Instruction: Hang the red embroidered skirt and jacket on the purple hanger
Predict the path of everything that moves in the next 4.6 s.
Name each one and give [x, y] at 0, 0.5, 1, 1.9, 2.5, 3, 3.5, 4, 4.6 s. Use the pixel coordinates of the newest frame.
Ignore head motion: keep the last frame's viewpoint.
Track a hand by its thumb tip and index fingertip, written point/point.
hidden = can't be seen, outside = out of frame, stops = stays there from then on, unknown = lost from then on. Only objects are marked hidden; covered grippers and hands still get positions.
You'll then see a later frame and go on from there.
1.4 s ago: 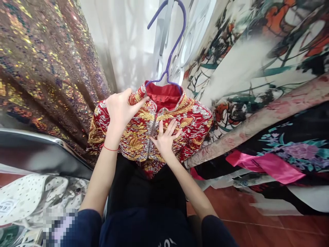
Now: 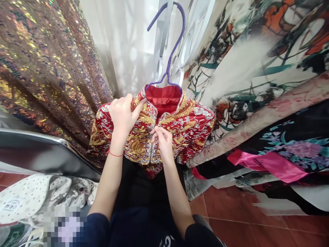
red embroidered jacket: [153, 128] [154, 129] [156, 127] [159, 124] [159, 125] [155, 125] [157, 129] [159, 127] [172, 137]
left hand: [143, 99]/[133, 108] [141, 112]/[135, 101] [149, 150]/[144, 151] [140, 153]/[140, 157] [134, 152]/[134, 156] [138, 138]/[131, 137] [114, 119]/[112, 116] [96, 93]/[98, 88] [137, 95]/[141, 100]
right hand: [155, 126]/[151, 134] [151, 147]/[149, 153] [150, 154]/[150, 161] [145, 159]/[145, 161] [145, 161]/[146, 162] [186, 116]/[189, 111] [180, 106]/[186, 117] [181, 108]/[191, 118] [186, 112]/[185, 117]

